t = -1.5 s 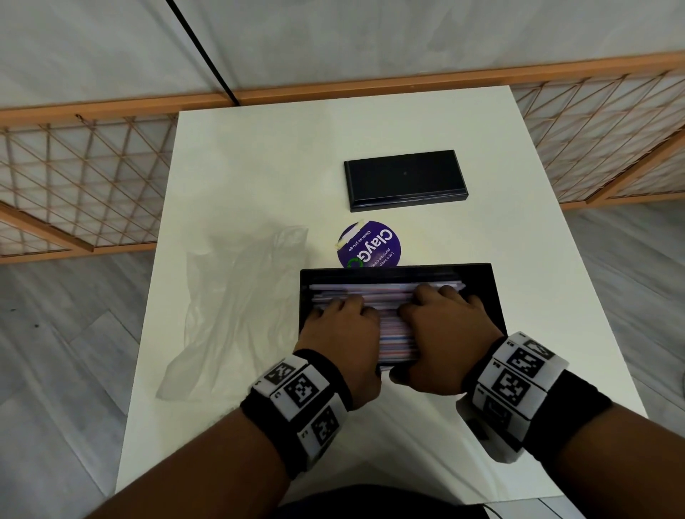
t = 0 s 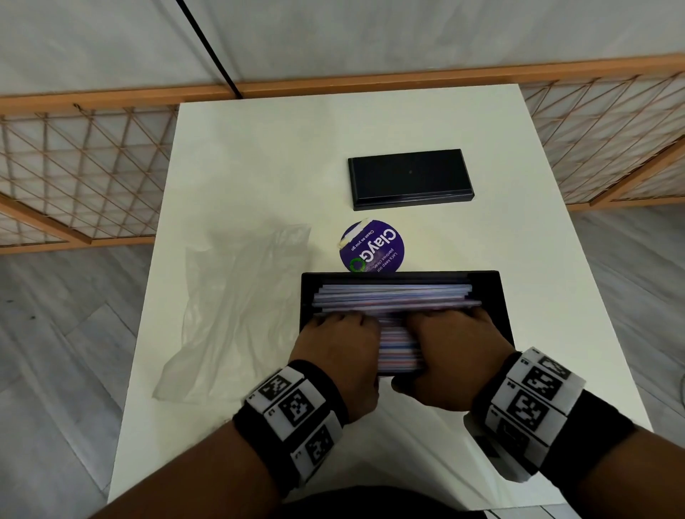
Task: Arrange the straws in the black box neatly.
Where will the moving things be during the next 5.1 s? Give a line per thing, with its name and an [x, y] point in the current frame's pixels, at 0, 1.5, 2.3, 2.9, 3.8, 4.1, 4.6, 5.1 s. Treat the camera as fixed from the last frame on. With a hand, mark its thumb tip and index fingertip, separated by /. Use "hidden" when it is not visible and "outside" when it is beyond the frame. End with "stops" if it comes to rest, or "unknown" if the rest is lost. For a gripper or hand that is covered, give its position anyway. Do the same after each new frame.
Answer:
left hand: [379, 366]/[376, 323] [377, 363]/[378, 329] [376, 370]/[379, 331] [377, 376]/[380, 341] [362, 411]/[372, 366] [381, 372]/[386, 342] [367, 404]/[379, 357] [374, 375]/[376, 353]
right hand: [393, 386]/[400, 329] [394, 383]/[406, 344] [391, 381]/[403, 347] [398, 382]/[406, 347] [400, 382]/[409, 349] [402, 377]/[408, 355] [411, 388]/[416, 356] [415, 390]/[419, 375]

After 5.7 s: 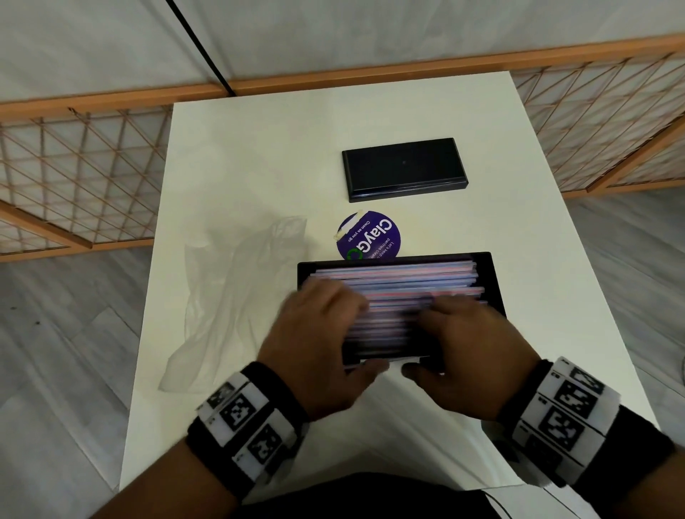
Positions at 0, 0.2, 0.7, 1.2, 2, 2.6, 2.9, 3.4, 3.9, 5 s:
black rectangular box: [400, 308] [404, 310] [405, 298] [407, 286] [405, 283] [409, 284] [410, 283] [403, 284] [406, 284] [386, 268]
bunch of pink and blue striped straws: [393, 304] [384, 308] [383, 297] [400, 285] [385, 283] [398, 282] [398, 282] [398, 282] [389, 280] [378, 265]
single striped straw: hidden [377, 367] [377, 367] [377, 367] [377, 367] [377, 367] [381, 346] [349, 350] hidden hidden
left hand: [383, 364]/[363, 309] [363, 377]/[338, 250] [367, 347]/[333, 237] [359, 338]/[333, 227] [321, 260]/[336, 235] [313, 282]/[329, 243] [316, 280]/[329, 246] [292, 252]/[309, 229] [321, 277]/[324, 242] [286, 222]/[320, 237]
right hand: [408, 370]/[422, 343] [377, 382]/[386, 285] [371, 360]/[376, 283] [407, 354]/[400, 339] [375, 298]/[391, 293] [376, 355]/[383, 347] [386, 347]/[377, 335] [421, 326]/[416, 346] [394, 295]/[400, 302] [478, 264]/[471, 275]

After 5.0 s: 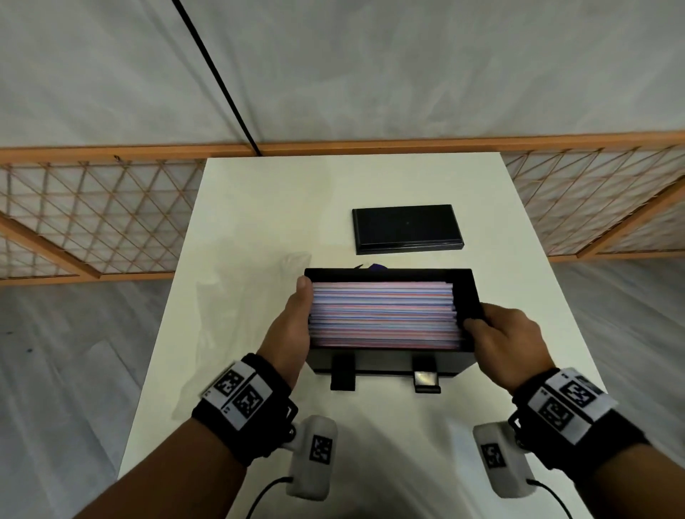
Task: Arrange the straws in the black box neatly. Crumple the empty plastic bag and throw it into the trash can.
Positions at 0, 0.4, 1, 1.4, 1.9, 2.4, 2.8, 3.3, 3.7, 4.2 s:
bunch of pink and blue striped straws: [383, 315] [385, 324] [382, 326] [382, 325] [374, 337] stops
clear plastic bag: [240, 321] [240, 321] [240, 321] [240, 321] [240, 321] [263, 354] [303, 275] [351, 244] [202, 301] [177, 428]
left hand: [307, 272]/[332, 286] [322, 286]/[305, 294] [357, 275]/[368, 297] [373, 283]/[375, 308] [271, 335]/[236, 329] [266, 370]/[261, 365] [271, 287]/[254, 304] [374, 313]/[334, 224] [297, 301]/[281, 285] [287, 405]/[283, 343]
right hand: [472, 320]/[466, 330] [469, 307]/[483, 306] [399, 295]/[392, 298] [402, 290]/[394, 296] [425, 260]/[425, 277] [424, 250]/[431, 265] [345, 318]/[294, 246] [363, 297]/[374, 296] [282, 330]/[272, 308] [249, 378]/[248, 405]

